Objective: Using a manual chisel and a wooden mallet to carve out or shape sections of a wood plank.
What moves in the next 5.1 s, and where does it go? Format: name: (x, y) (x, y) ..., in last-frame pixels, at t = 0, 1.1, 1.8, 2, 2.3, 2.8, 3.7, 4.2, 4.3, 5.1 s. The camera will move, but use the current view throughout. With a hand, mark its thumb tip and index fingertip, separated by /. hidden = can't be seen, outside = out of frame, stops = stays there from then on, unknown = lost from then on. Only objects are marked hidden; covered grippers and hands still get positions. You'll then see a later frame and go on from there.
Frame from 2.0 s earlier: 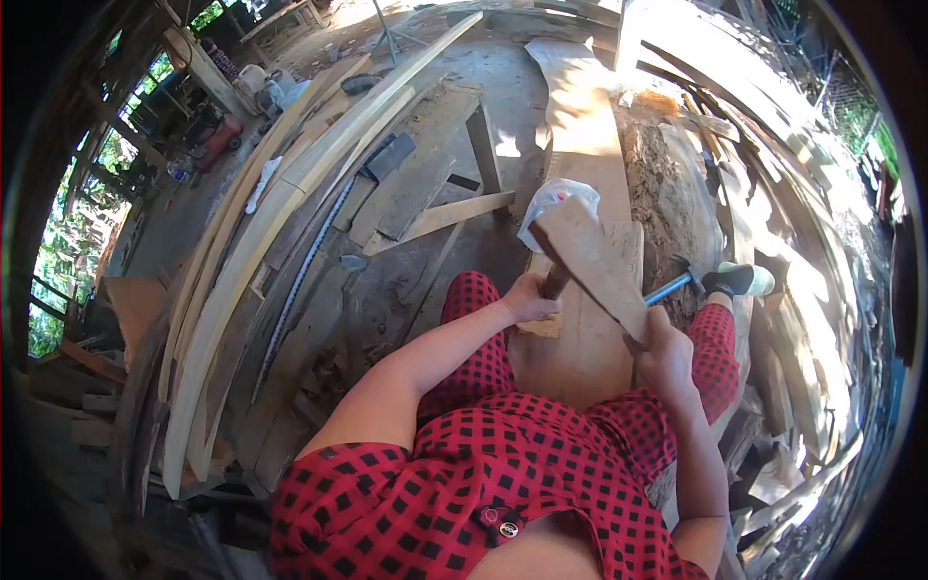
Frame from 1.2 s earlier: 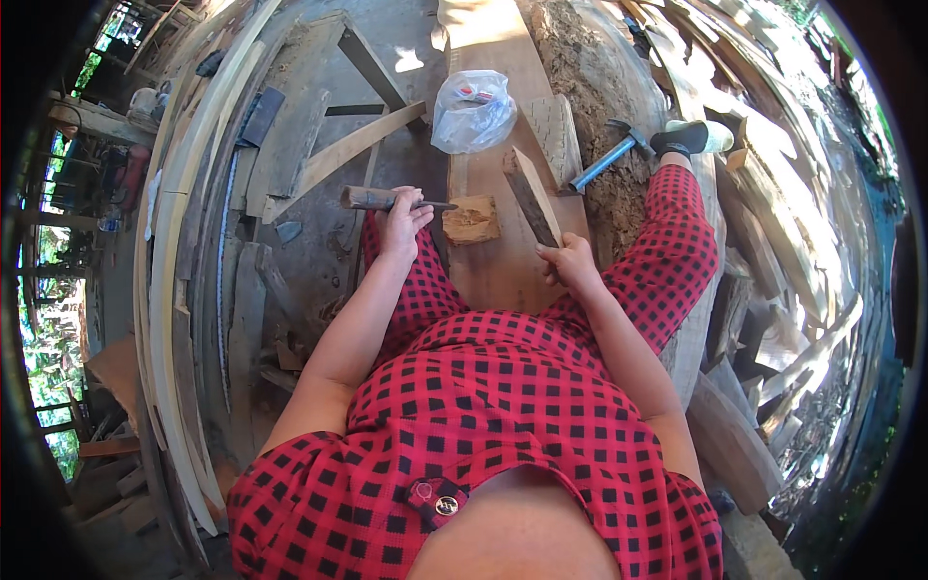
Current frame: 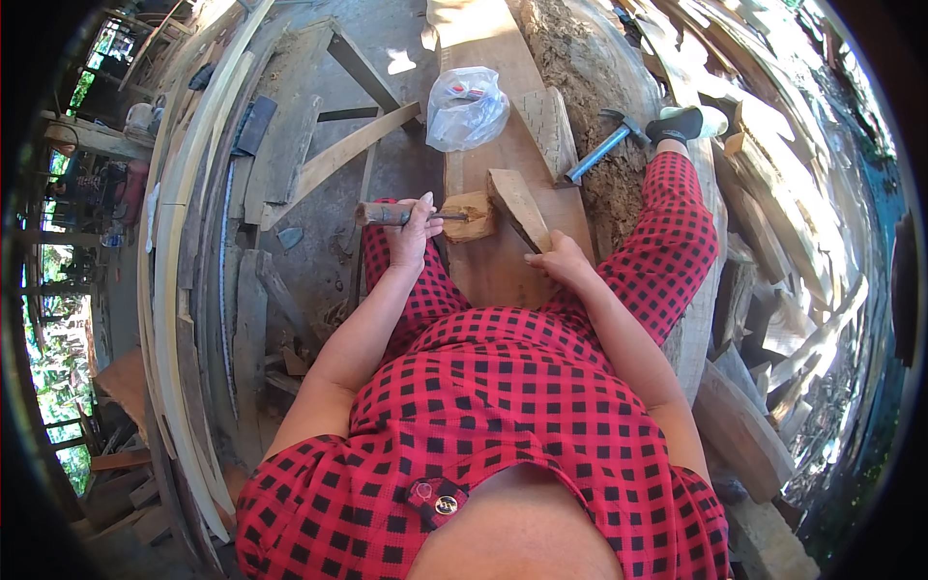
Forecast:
wooden-handled chisel: (409, 215) (407, 213) (430, 203) (421, 197) (421, 195) (427, 192) (405, 208) (427, 191) (426, 186) (459, 173)
flat wooden mallet: (521, 212) (525, 209) (390, 168) (352, 161) (344, 145) (378, 154) (518, 214) (516, 213) (516, 211) (467, 75)
left hand: (426, 195)/(424, 205) (415, 198)/(415, 200) (434, 190)/(430, 193) (435, 184)/(431, 194) (439, 183)/(433, 201) (445, 181)/(436, 199) (426, 199)/(421, 200) (447, 200)/(439, 190) (447, 200)/(441, 189) (473, 193)/(469, 184)
right hand: (529, 258)/(545, 250) (536, 251)/(553, 235) (475, 179)/(469, 147) (454, 185)/(454, 150) (444, 172)/(445, 132) (463, 171)/(459, 135) (528, 254)/(537, 257) (527, 255)/(537, 255) (528, 254)/(539, 254) (533, 175)/(564, 152)

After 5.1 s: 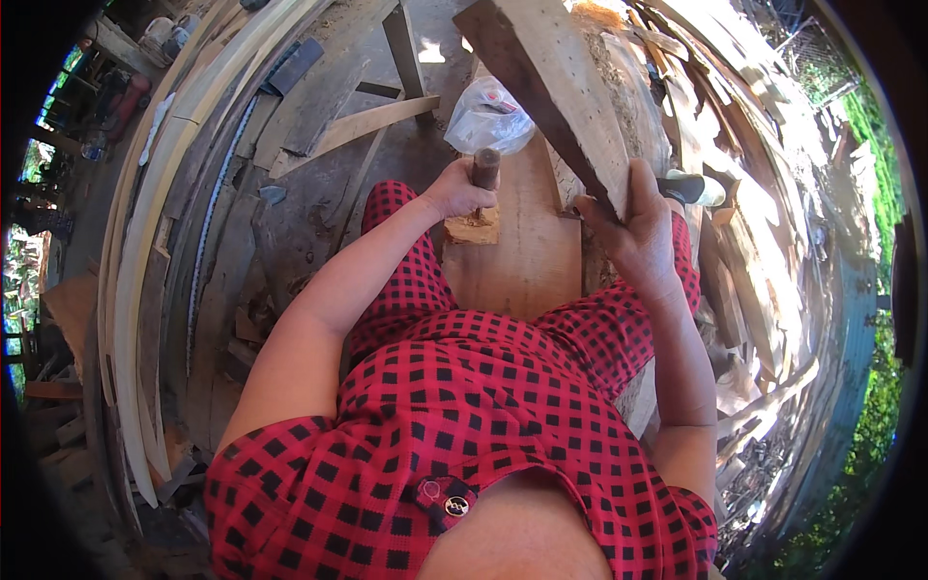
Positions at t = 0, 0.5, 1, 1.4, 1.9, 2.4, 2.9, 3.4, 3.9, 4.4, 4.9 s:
wooden-handled chisel: (484, 177) (488, 180) (493, 176) (497, 177) (500, 182) (503, 178) (459, 182) (416, 200) (429, 191) (451, 182) (473, 178)
flat wooden mallet: (551, 94) (526, 162) (538, 138) (547, 141) (542, 176) (573, 156) (558, 196) (519, 230) (516, 228) (518, 228) (574, 146)
left hand: (492, 200)/(491, 190) (494, 199)/(494, 191) (497, 199)/(497, 190) (498, 200)/(499, 191) (503, 201)/(506, 190) (502, 202)/(502, 193) (472, 206)/(475, 194) (433, 186)/(423, 190) (456, 189)/(448, 190) (472, 192)/(466, 187) (486, 201)/(485, 191)
right hand: (580, 202)/(611, 191) (576, 225)/(599, 206) (584, 215)/(609, 193) (579, 224)/(606, 209) (579, 241)/(605, 225) (582, 247)/(609, 229) (543, 255)/(556, 256) (518, 273)/(529, 275) (517, 270)/(528, 274) (517, 268)/(528, 274) (564, 222)/(576, 219)

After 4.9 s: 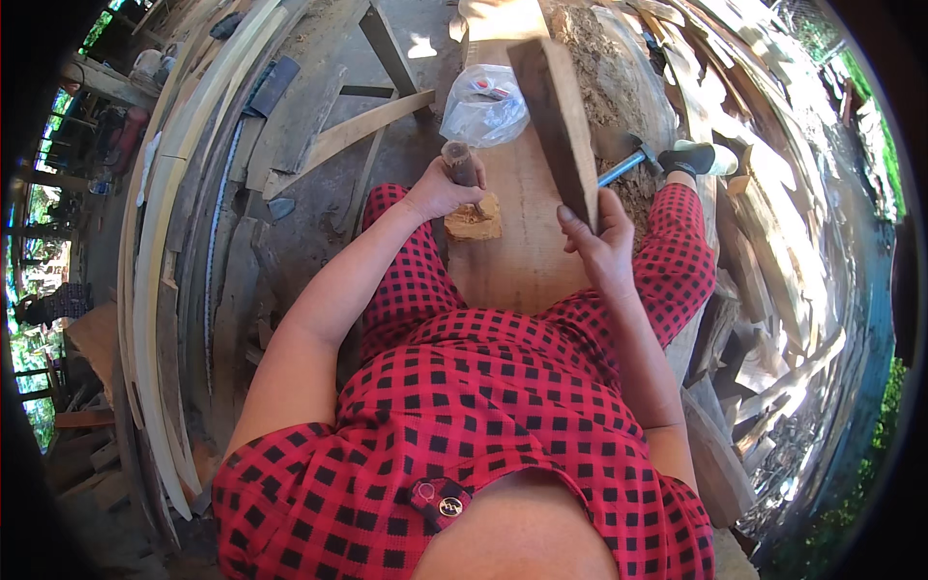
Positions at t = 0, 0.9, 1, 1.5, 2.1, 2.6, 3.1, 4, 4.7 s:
wooden-handled chisel: (464, 173) (483, 178) (485, 181) (504, 180) (508, 178) (513, 183) (471, 181) (474, 188) (478, 189)
flat wooden mallet: (560, 128) (524, 131) (528, 167) (556, 121) (574, 128) (550, 173) (536, 194) (535, 200) (535, 202)
left hand: (481, 195)/(478, 185) (490, 210)/(497, 193) (494, 204)/(500, 189) (500, 208)/(504, 194) (505, 207)/(503, 194) (510, 206)/(510, 195) (485, 204)/(484, 193) (491, 206)/(485, 200) (493, 206)/(486, 200)
right hand: (558, 211)/(573, 205) (587, 226)/(615, 206) (597, 226)/(612, 202) (601, 215)/(616, 186) (603, 218)/(617, 188) (588, 235)/(607, 219) (537, 241)/(548, 241) (531, 256)/(559, 234) (539, 261)/(555, 238)

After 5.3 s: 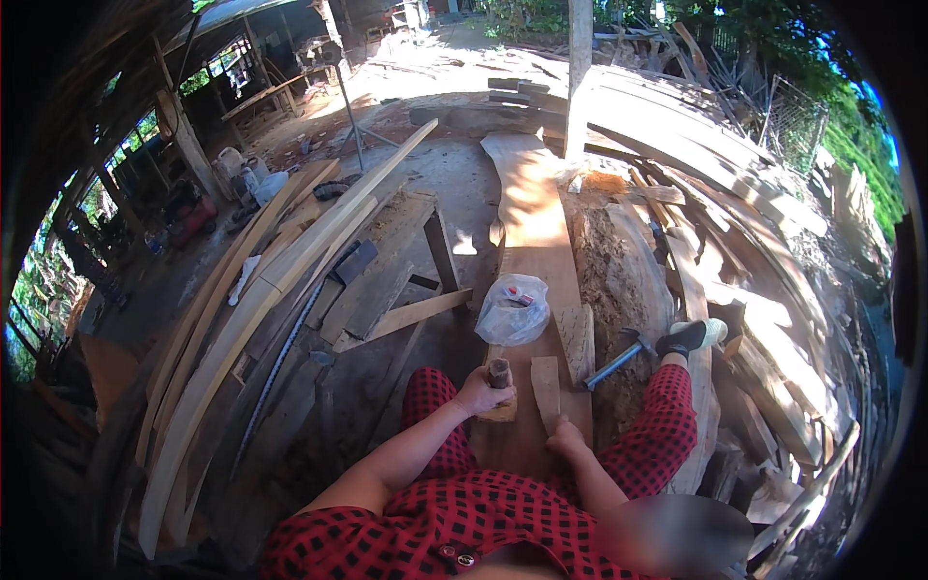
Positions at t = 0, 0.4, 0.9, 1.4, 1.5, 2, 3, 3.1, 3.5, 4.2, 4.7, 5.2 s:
wooden-handled chisel: (499, 378) (495, 381) (491, 379) (500, 378) (501, 385) (503, 379) (493, 376) (479, 375) (456, 382) (464, 378) (444, 379) (441, 382)
flat wooden mallet: (547, 391) (544, 389) (548, 385) (553, 330) (534, 371) (541, 369) (544, 361) (533, 379) (522, 401) (532, 400) stops
left hand: (513, 390)/(507, 387) (510, 394)/(503, 389) (507, 390)/(502, 385) (511, 391)/(508, 382) (515, 391)/(513, 382) (516, 392)/(513, 387) (506, 391)/(504, 385) (497, 388)/(493, 383) (473, 374)/(464, 376) (479, 372)/(472, 371) (450, 366)/(445, 366) (447, 370)/(441, 372)
right hand: (549, 443)/(562, 422) (538, 436)/(561, 421) (547, 427)/(563, 413) (578, 412)/(593, 375) (583, 424)/(586, 388) (593, 432)/(592, 397) (549, 425)/(564, 413) (536, 433)/(549, 424) (530, 445)/(548, 433) (531, 432)/(549, 429) stops

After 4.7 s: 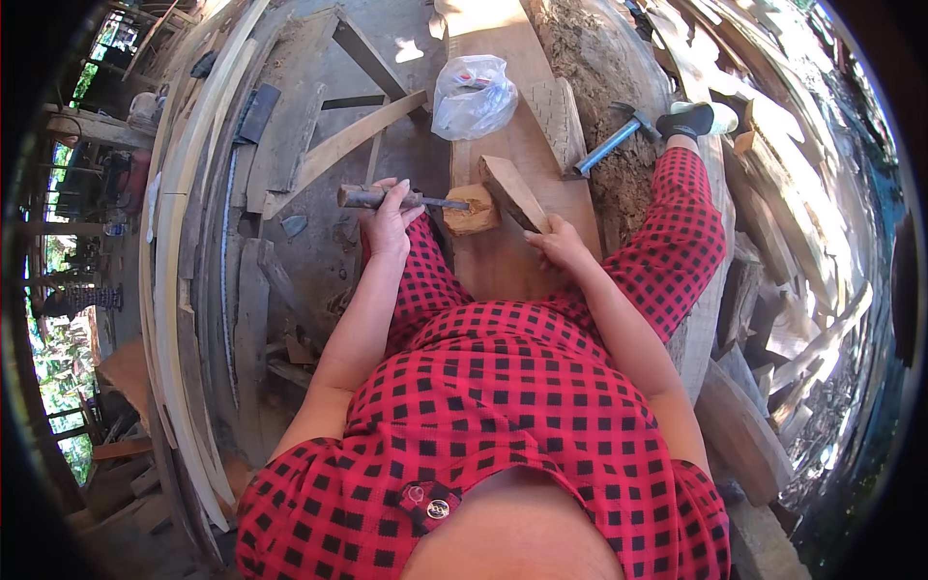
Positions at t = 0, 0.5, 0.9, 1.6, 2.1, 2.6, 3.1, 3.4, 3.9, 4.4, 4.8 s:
wooden-handled chisel: (400, 200) (400, 204) (401, 205) (431, 215) (431, 210) (417, 211) (407, 204) (410, 196) (410, 189) (426, 174) (452, 170)
flat wooden mallet: (513, 194) (513, 196) (516, 193) (359, 194) (366, 190) (396, 165) (518, 202) (514, 193) stops
left hand: (402, 182)/(398, 184) (402, 188)/(397, 192) (404, 187)/(397, 194) (413, 197)/(413, 196) (427, 197)/(422, 201) (420, 196)/(414, 201) (409, 184)/(403, 194) (405, 175)/(402, 187) (413, 172)/(408, 179) (448, 172)/(437, 166) (470, 189)/(466, 167)
right hand: (526, 234)/(541, 234) (526, 237)/(541, 235) (534, 239)/(544, 229) (451, 199)/(437, 167) (449, 174)/(429, 151) (477, 192)/(481, 162) (529, 248)/(541, 246) (522, 237)/(534, 234) (523, 234)/(534, 231) (523, 231)/(536, 232) (522, 220)/(535, 234)

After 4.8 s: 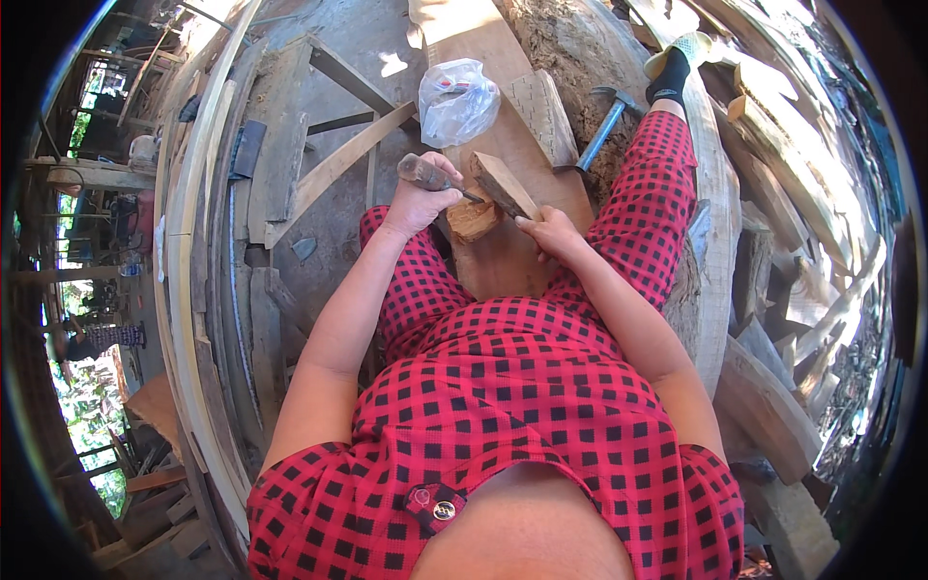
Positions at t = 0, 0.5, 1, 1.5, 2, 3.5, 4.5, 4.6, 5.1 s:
wooden-handled chisel: (438, 178) (438, 158) (437, 165) (459, 159) (467, 157) (473, 145) (484, 155) (470, 159) (470, 159)
flat wooden mallet: (503, 187) (503, 186) (506, 186) (511, 185) (477, 125) (529, 189) (491, 119) (465, 82) (451, 71)
left hand: (457, 194)/(451, 174) (453, 172)/(451, 157) (453, 183)/(452, 163) (474, 178)/(469, 163) (480, 175)/(477, 165) (491, 165)/(475, 149) (497, 173)/(487, 161) (492, 175)/(482, 161) (490, 173)/(484, 169)
right hand: (516, 218)/(532, 230) (518, 208)/(532, 221) (514, 219)/(531, 223) (523, 228)/(534, 210) (553, 181)/(549, 130) (551, 229)/(557, 222) (575, 167)/(574, 123) (560, 153)/(565, 101) (556, 167)/(556, 112)

